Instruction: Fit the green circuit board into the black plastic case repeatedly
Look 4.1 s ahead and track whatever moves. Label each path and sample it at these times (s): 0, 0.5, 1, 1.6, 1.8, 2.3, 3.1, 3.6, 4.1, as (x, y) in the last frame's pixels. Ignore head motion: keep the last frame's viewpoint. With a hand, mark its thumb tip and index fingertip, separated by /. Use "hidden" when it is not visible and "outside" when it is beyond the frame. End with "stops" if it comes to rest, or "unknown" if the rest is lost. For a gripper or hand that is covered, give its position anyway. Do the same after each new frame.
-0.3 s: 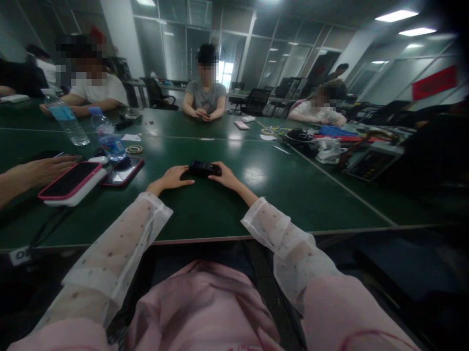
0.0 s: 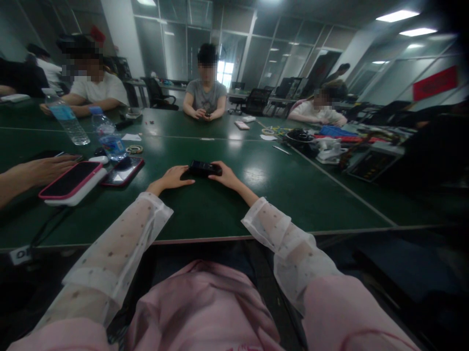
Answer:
black plastic case: (206, 169) (209, 162) (229, 156) (227, 160) (227, 160) (227, 160) (206, 162) (204, 169) (204, 169)
right hand: (209, 177)/(210, 164) (210, 170)/(214, 159) (229, 163)/(236, 155) (228, 168)/(234, 158) (228, 167)/(234, 158) (228, 166)/(234, 158) (208, 170)/(212, 158) (208, 180)/(209, 165) (209, 180)/(209, 165)

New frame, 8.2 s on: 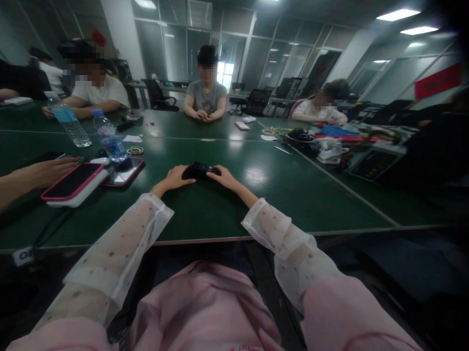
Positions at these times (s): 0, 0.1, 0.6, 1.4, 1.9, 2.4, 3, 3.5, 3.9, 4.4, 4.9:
black plastic case: (203, 172) (203, 172) (204, 171) (204, 171) (204, 171) (205, 171) (207, 167) (227, 157) (221, 163) (221, 164) (221, 159)
left hand: (196, 180)/(191, 167) (196, 180)/(191, 167) (194, 177)/(192, 165) (190, 176)/(189, 169) stops
right hand: (206, 175)/(210, 170) (206, 176)/(210, 171) (206, 179)/(210, 167) (206, 180)/(210, 168) (206, 180)/(211, 167) (206, 180)/(211, 168) (208, 174)/(212, 165) (225, 163)/(233, 156) (222, 170)/(228, 161) (222, 171)/(228, 159) (221, 165)/(228, 156)

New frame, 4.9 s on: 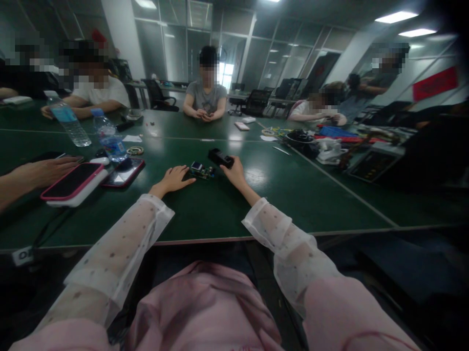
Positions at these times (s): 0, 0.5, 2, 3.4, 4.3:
black plastic case: (221, 159) (208, 163) (204, 172) (207, 170) (202, 173)
right hand: (221, 166)/(228, 157) (209, 172)/(213, 160) (207, 181)/(210, 169) (209, 178)/(212, 166) (207, 182)/(206, 168)

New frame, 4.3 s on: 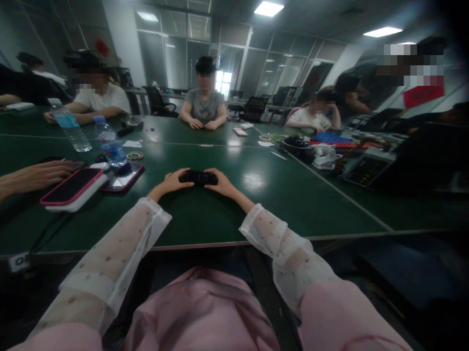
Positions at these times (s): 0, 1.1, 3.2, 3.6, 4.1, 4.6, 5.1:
black plastic case: (201, 177) (201, 177) hidden (223, 168) (223, 168) (221, 167) (208, 167)

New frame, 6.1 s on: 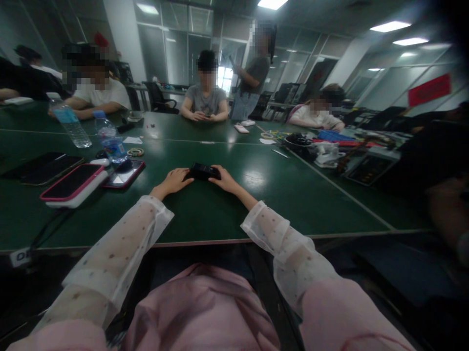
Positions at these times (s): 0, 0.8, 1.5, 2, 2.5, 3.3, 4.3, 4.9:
black plastic case: (204, 173) (203, 173) (204, 173) (206, 172) (214, 160) (227, 165) stops
right hand: (210, 180)/(210, 167) (208, 181)/(209, 166) (208, 181)/(209, 167) (209, 180)/(210, 167) (214, 167)/(219, 157) (227, 171)/(234, 162) stops

